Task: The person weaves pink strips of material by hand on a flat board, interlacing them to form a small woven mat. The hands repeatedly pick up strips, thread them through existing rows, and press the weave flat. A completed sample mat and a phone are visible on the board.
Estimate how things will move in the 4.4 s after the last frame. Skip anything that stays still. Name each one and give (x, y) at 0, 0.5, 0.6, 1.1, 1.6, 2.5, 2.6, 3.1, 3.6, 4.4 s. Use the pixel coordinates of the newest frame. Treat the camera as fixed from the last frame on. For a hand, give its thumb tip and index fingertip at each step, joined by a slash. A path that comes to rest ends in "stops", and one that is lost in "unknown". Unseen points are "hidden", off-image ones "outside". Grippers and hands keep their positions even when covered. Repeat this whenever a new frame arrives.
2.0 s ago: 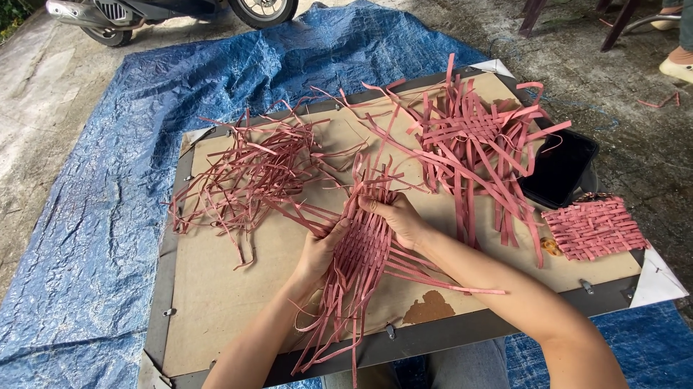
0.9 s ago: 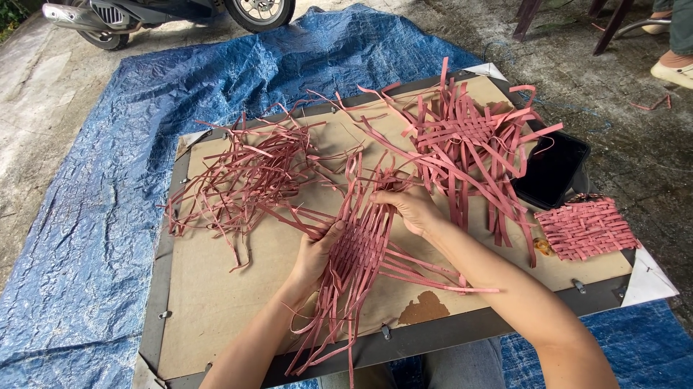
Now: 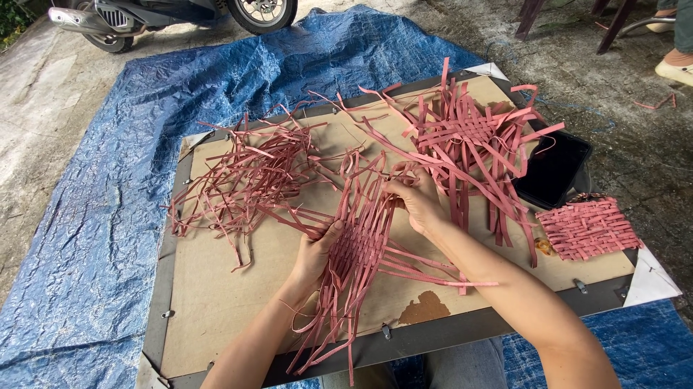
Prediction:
left hand: (343, 219)/(343, 226) (339, 220)/(341, 223) (337, 221)/(339, 222) (338, 219)/(341, 215) (335, 219)/(337, 218) (331, 217)/(333, 211) (330, 218)/(332, 211) (326, 218)/(328, 214) (331, 220)/(335, 215) (327, 218)/(339, 214)
right hand: (381, 186)/(396, 169) (390, 177)/(393, 176) (390, 177)/(391, 175) (389, 177)/(390, 174) (370, 200)/(382, 211) (354, 213)/(361, 215) (356, 213)/(362, 215) (359, 215)/(361, 212) (370, 216)/(378, 210) (346, 230)/(337, 217)

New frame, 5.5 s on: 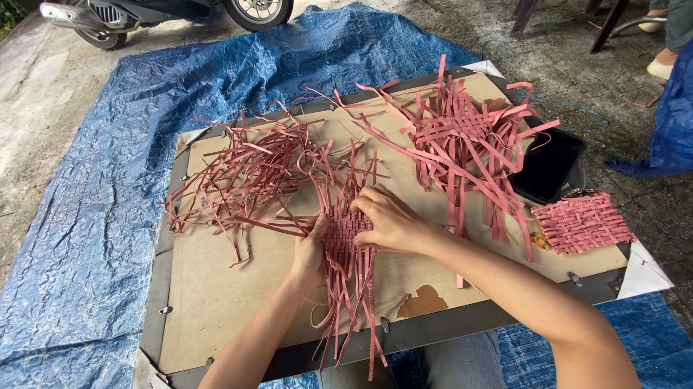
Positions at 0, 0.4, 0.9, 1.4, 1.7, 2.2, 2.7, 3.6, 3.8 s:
partly woven mat of thin pink strips: (348, 234) (347, 236) (350, 238) (350, 238) (351, 240) (357, 244) stops
left hand: (325, 218)/(332, 212) (323, 215)/(330, 207) (329, 219)/(333, 210) (331, 220)/(335, 210) (333, 222)/(333, 216) (303, 228)/(306, 230) (373, 261)/(374, 239) (372, 256)/(367, 231) (372, 255)/(362, 233)
right hand: (356, 240)/(356, 213) (361, 244)/(360, 222) (360, 233)/(359, 218) (374, 225)/(373, 225) (375, 228)/(375, 229) (378, 232)/(382, 233) (384, 227)/(387, 227) (393, 232)/(391, 231) (395, 235)/(391, 232)

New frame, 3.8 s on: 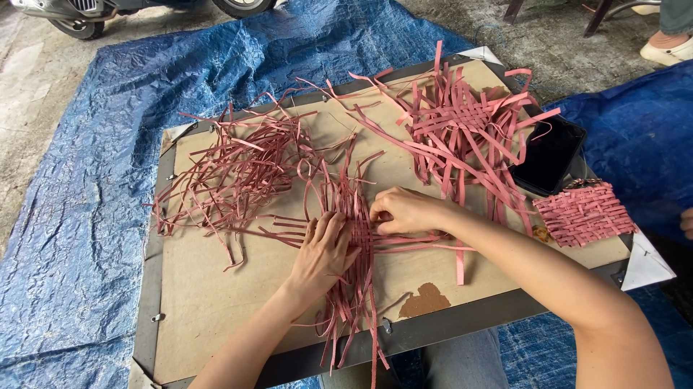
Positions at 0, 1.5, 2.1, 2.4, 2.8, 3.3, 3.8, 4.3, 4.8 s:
partly woven mat of thin pink strips: (346, 237) (350, 235) (345, 234) (343, 233) (346, 225) (341, 226) (338, 225) (340, 229) (346, 227)
left hand: (360, 248)/(350, 226) (356, 246)/(339, 221) (353, 242)/(353, 223) (362, 249)/(354, 217) (364, 239)/(349, 213) (363, 238)/(352, 213) (361, 237)/(352, 202) (367, 241)/(354, 213) (368, 252)/(352, 222)
right hand: (383, 227)/(380, 223) (379, 235)/(359, 220) (401, 219)/(399, 215) (389, 305)/(383, 266) (378, 291)/(380, 246) (380, 262)/(393, 227) (376, 229)/(381, 198) (417, 175)/(428, 153) (361, 195)/(367, 190)

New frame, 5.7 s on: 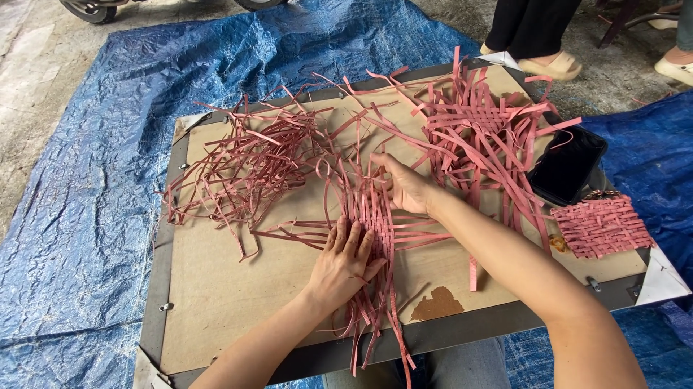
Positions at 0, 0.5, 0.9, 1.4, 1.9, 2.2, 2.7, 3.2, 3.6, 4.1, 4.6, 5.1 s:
left hand: (386, 259)/(373, 230) (389, 260)/(379, 232) (388, 259)/(379, 232) (385, 259)/(376, 231) (382, 261)/(389, 223) (376, 265)/(374, 238) (379, 259)/(380, 228) (376, 257)/(382, 221) (377, 257)/(380, 223) (378, 256)/(380, 224) (363, 245)/(364, 234) (319, 225)/(312, 218)
right hand: (371, 152)/(371, 170) (367, 159)/(354, 169) (371, 156)/(352, 164) (377, 200)/(365, 189) (367, 204)/(349, 153) (383, 222)/(367, 207) (375, 218)/(353, 190) (398, 227)/(373, 204) (376, 221)/(377, 203) (348, 205)/(350, 188) (357, 206)/(351, 200) (357, 209)/(350, 201)

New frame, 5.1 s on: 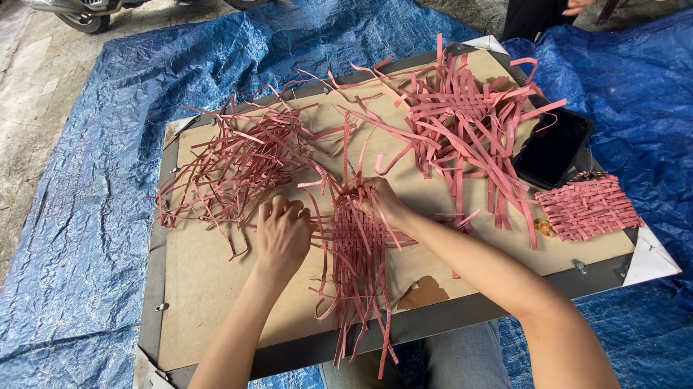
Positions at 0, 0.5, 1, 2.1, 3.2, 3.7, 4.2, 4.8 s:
left hand: (311, 225)/(303, 218) (328, 229)/(327, 220) (317, 253)/(323, 232) (326, 249)/(330, 230) (326, 245)/(346, 222) (343, 236)/(345, 218) (354, 233)/(367, 217) (319, 217)/(316, 213)
right hand: (349, 207)/(341, 199) (350, 206)/(343, 198) (346, 207)/(345, 197) (340, 207)/(338, 196) (347, 193)/(353, 170) (363, 182)/(361, 159) (367, 198)/(361, 166) (382, 221)/(387, 209)

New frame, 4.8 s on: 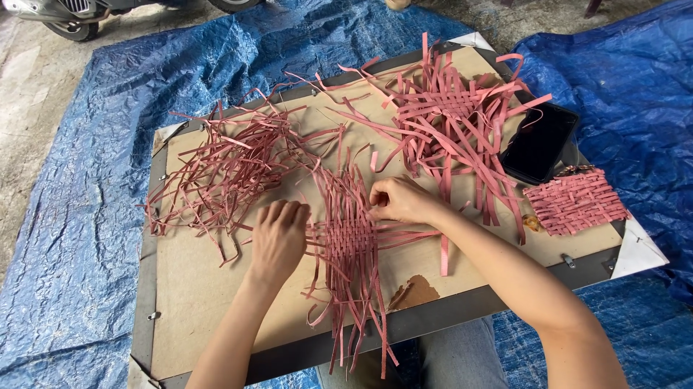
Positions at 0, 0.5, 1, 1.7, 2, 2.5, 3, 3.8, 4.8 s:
partly woven mat of thin pink strips: (350, 237) (350, 236) (348, 238) (337, 236) stops
left hand: (306, 216)/(304, 212) (314, 257)/(311, 230) (320, 260)/(320, 232) (305, 260)/(311, 233) (312, 260)/(309, 235) (311, 259)/(308, 236) (313, 262)/(308, 232) (328, 255)/(341, 246) (351, 269)/(369, 246)
right hand: (370, 218)/(375, 206) (389, 246)/(384, 228) (380, 246)/(381, 230) (362, 245)/(362, 227) (364, 249)/(360, 225) (363, 251)/(359, 222) (363, 248)/(359, 223) (363, 251)/(361, 225) (409, 238)/(404, 225)

